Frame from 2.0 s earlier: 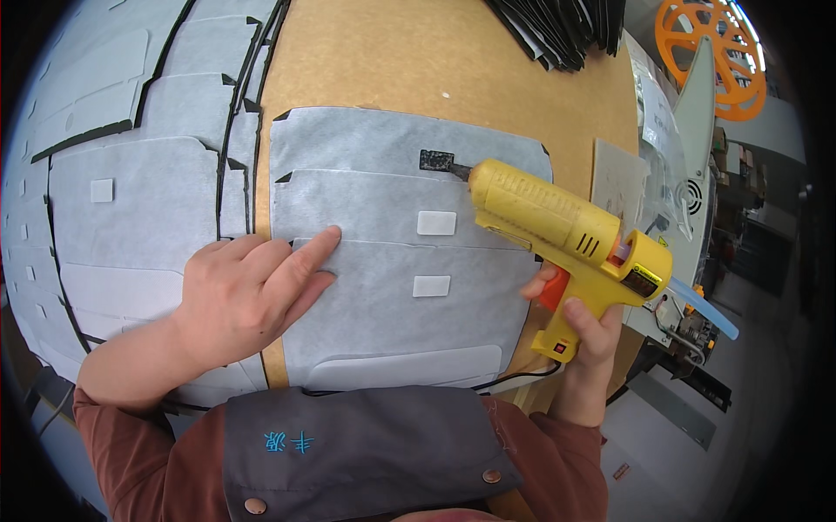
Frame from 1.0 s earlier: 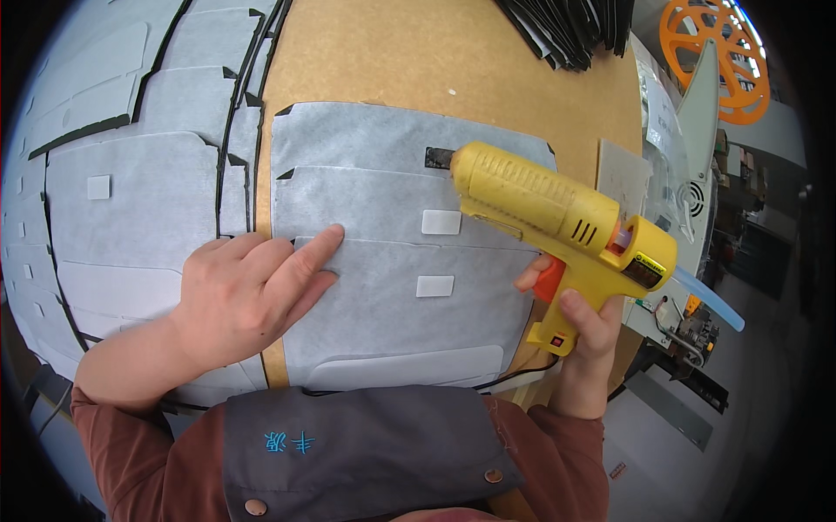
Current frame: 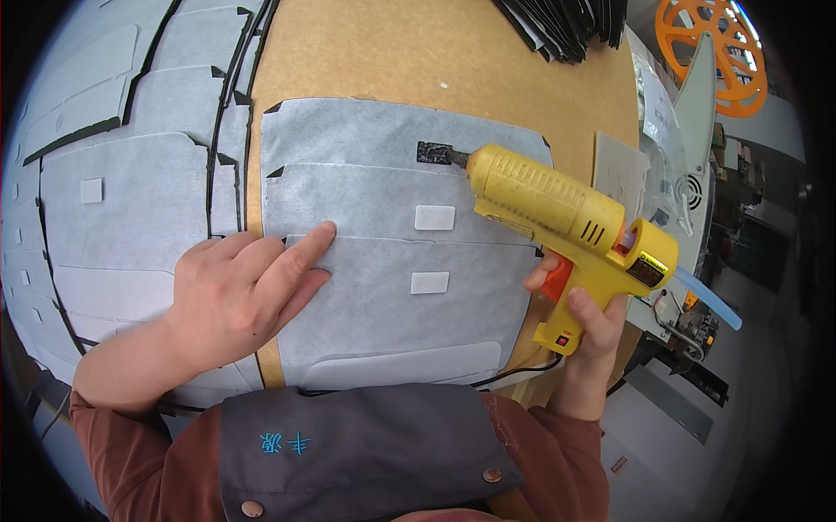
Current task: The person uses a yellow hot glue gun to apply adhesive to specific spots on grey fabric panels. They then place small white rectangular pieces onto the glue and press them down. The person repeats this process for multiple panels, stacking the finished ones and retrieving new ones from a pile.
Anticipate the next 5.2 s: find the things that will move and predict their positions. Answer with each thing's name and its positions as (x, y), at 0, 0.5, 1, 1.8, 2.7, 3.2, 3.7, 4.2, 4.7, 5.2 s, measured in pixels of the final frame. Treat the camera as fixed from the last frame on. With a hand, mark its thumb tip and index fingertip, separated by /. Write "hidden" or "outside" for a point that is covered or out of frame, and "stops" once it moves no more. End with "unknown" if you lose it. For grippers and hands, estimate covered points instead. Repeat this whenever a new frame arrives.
yellow hot glue gun: (583, 239) (584, 236) (575, 227) (573, 243) (613, 263) stops
small white rectangular piece: hidden hidden hidden hidden (308, 311) (441, 379) (479, 255) (429, 148) stops
left hand: (304, 274)/(326, 224) (303, 276)/(326, 226) (303, 276)/(326, 225) (306, 276)/(327, 225) (296, 329)/(345, 261) (413, 364)/(410, 344) (397, 269)/(400, 236) (380, 168)/(405, 144) (377, 171)/(419, 153) (376, 177)/(422, 154)
right hand: (573, 294)/(565, 233) (572, 290)/(565, 230) (561, 292)/(555, 224) (558, 305)/(558, 235) (622, 288)/(598, 281) (474, 365)/(495, 354) (487, 256)/(495, 257) (437, 145)/(454, 156) (442, 149)/(459, 160) (436, 219)/(448, 162)

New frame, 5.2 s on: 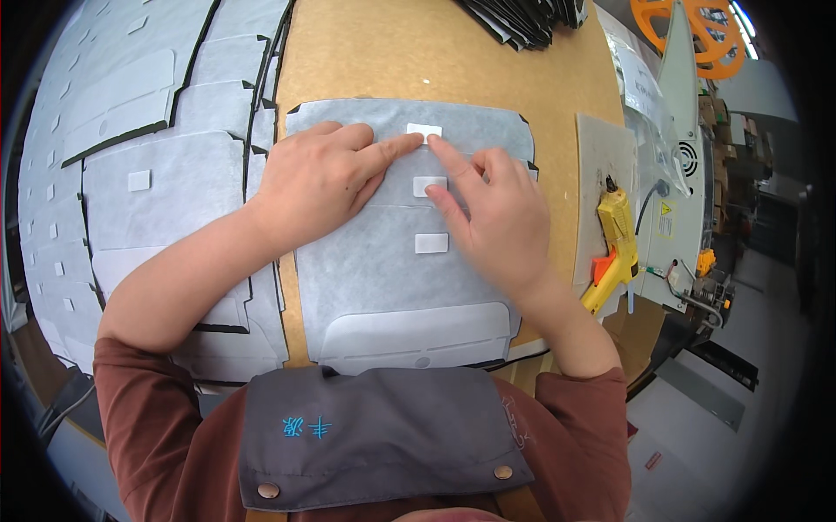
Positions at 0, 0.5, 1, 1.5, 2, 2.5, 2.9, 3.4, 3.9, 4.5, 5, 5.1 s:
small white rectangular piece: (423, 133) (424, 134) (424, 133) (426, 139) (426, 139) (426, 139) (426, 139) (439, 129) (341, 87) (133, 58) (114, 64) (114, 64)
set of three grey fabric panels with white tabs: (414, 241) (414, 241) (414, 241) (414, 241) (414, 241) (414, 238) (410, 242) (430, 233) (329, 226) (124, 160) (106, 164) (106, 164)
left hand: (381, 161)/(416, 138) (383, 160)/(419, 126) (383, 165)/(413, 137) (341, 115)/(355, 75) (307, 98)/(335, 64) (339, 114)/(355, 109) (300, 126)/(281, 92) (336, 257)/(326, 247) (203, 213)/(209, 180) (73, 167)/(69, 149) (42, 224)/(39, 206) (55, 241)/(53, 219)
right hand: (434, 193)/(438, 142) (437, 186)/(439, 134) (443, 186)/(437, 142) (395, 65)/(402, 13) (358, 115)/(351, 72) (409, 112)/(435, 69) (451, 147)/(468, 130) (514, 132)/(523, 109) (462, 206)/(468, 135) (190, 94)/(191, 68) outside outside

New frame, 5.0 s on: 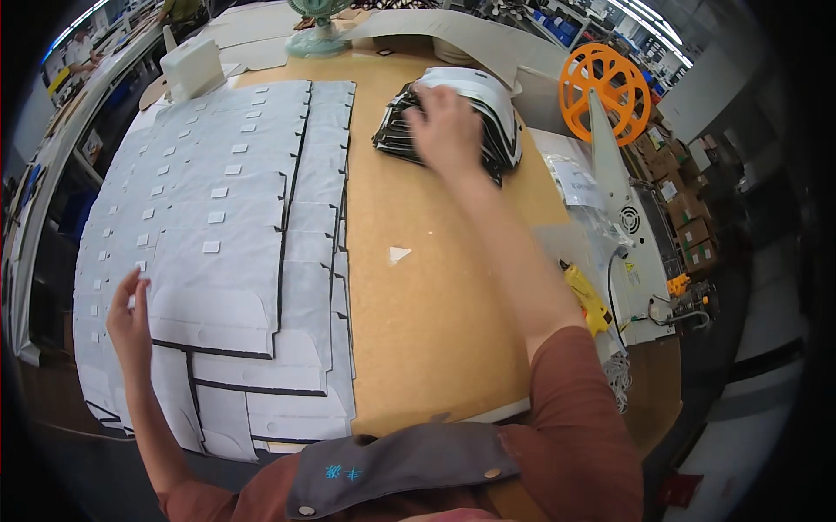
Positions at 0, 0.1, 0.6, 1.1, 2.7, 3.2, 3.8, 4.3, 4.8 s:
grey fabric panel with black back: (478, 95) (478, 95) (460, 84) (482, 46) (409, 333) (449, 336) (519, 454) (512, 461) (450, 372)
grey fabric panel with black back: hidden hidden hidden hidden (494, 347) (494, 347) (415, 330) (488, 208) (452, 243)
left hand: (137, 283)/(134, 268) (153, 300)/(152, 284) (188, 326)/(192, 314) (200, 334)/(203, 325) (324, 409)/(328, 402) (307, 381)/(307, 373) (390, 303)/(380, 267) (420, 245)/(424, 232) (332, 347)/(377, 364)
right hand: (407, 117)/(418, 90) (452, 98)/(470, 74) (450, 100)/(467, 87) (491, 66)/(498, 70) (406, 283)/(410, 264) (520, 316)/(518, 305) (593, 460)/(590, 455) (580, 463)/(577, 457) (497, 325)/(496, 315)

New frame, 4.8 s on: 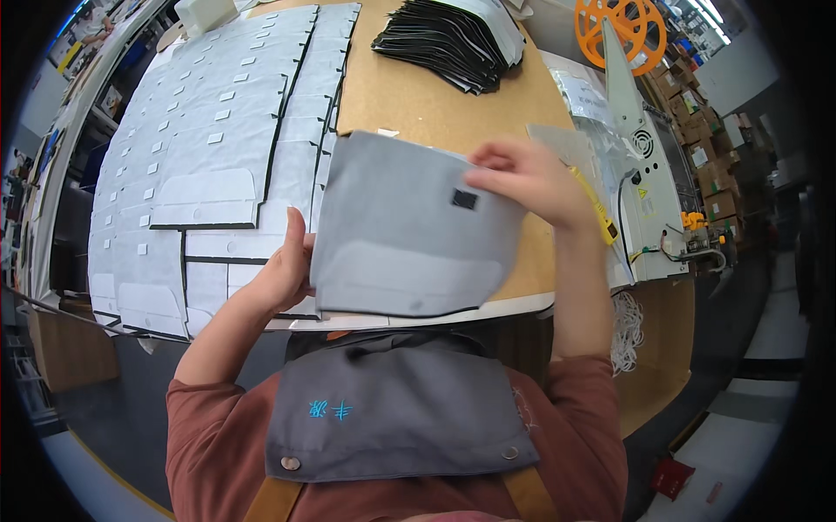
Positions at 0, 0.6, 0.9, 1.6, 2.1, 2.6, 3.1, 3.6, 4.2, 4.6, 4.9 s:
grey fabric panel with black back: (415, 228) (407, 232) (405, 229) (398, 231) (408, 185) (404, 178) (406, 179) (405, 148) stops
grey fabric panel with black back: (438, 121) (418, 159) (418, 159) (418, 159) (409, 123) (407, 133) stops
grey fabric panel with black back: (492, 18) (492, 18) (492, 18) (492, 18) (492, 18) (492, 18) (492, 18) (469, 1) outside (406, 249) (392, 251)
left hand: (309, 207)/(358, 239) (343, 247)/(328, 196) (338, 251)/(328, 199) (341, 223)/(317, 175) (345, 171)/(334, 166) (348, 162)/(337, 132) (347, 160)/(331, 153) (345, 166)/(332, 138) (336, 130)/(331, 140) (342, 210)/(336, 248) (331, 225)/(332, 226)
right hand: (471, 187)/(474, 181) (460, 193)/(467, 192) (465, 183)/(480, 164) (483, 219)/(486, 207) (476, 169)/(476, 162) (471, 158)/(481, 139) (457, 157)/(471, 156) (467, 14)/(483, 1) outside (403, 303)/(394, 267) (449, 197)/(454, 180)

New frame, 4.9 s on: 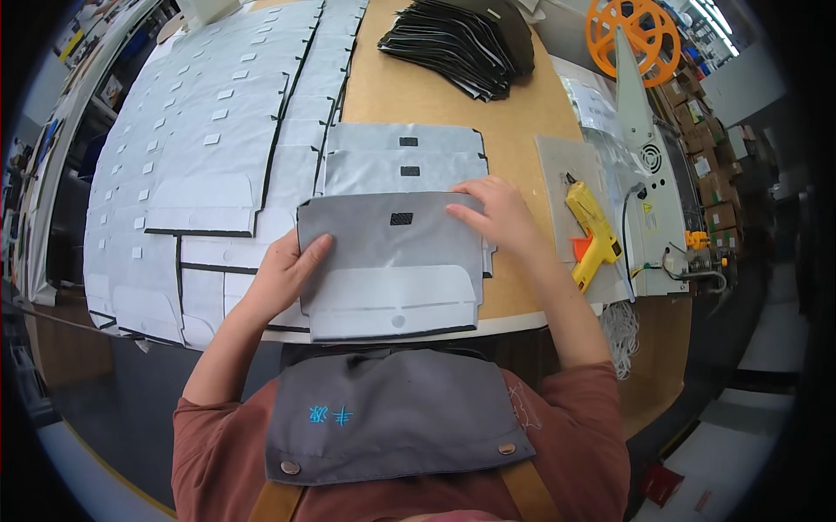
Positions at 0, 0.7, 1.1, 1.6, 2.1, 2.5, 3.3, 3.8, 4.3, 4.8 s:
yellow hot glue gun: (594, 231) (594, 231) (594, 231) (594, 231) (594, 231) (594, 231) (591, 230) (703, 190) (738, 143) (523, 218)
grey fabric panel with black back: (408, 175) (408, 175) (416, 169) (411, 170) (427, 164) (419, 164) stops
grey fabric panel with black back: (406, 138) (406, 138) (406, 141) (406, 138) (426, 130) (417, 132) stops
grey fabric panel with black back: (391, 265) (409, 251) (405, 253) (404, 255) (421, 241) stops
left hand: (329, 238)/(330, 237) (335, 236)/(322, 182) (349, 148)/(338, 123) (348, 148)/(339, 152) (354, 182)/(342, 144) (340, 179)/(329, 138) (325, 254)/(325, 257) (412, 321)/(412, 304) (351, 349)/(360, 336) (381, 261)/(392, 235)
right hand: (451, 210)/(456, 192) (459, 199)/(469, 191) (441, 142)/(454, 116) (455, 161)/(462, 140) (481, 179)/(501, 128) (521, 183)/(526, 159) (580, 248)/(581, 241) (684, 229)/(679, 203) (738, 174)/(723, 129) (525, 262)/(516, 221)

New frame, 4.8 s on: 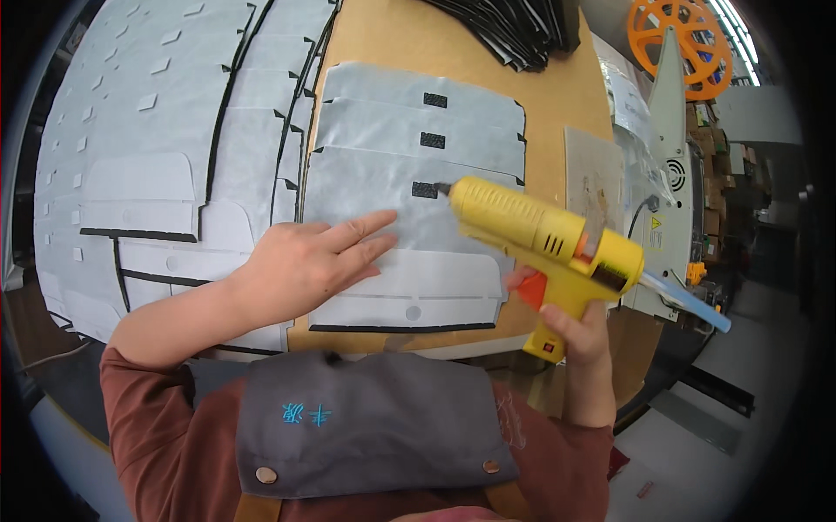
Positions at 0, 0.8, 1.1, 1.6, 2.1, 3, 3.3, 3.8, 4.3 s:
yellow hot glue gun: (555, 253) (595, 248) (587, 255) (539, 255) (525, 259) (531, 259) (534, 258) (528, 253) (539, 257)
left hand: (365, 270)/(383, 240) (371, 184)/(375, 144) (382, 174)/(363, 158) (388, 174)/(377, 155) (352, 236)/(369, 209) stops
right hand: (547, 310)/(541, 246) (586, 301)/(571, 257) (582, 306)/(565, 260) (537, 311)/(535, 247) (523, 311)/(518, 253) (524, 308)/(521, 253) (525, 308)/(522, 253) (521, 303)/(520, 249) (533, 297)/(528, 258)

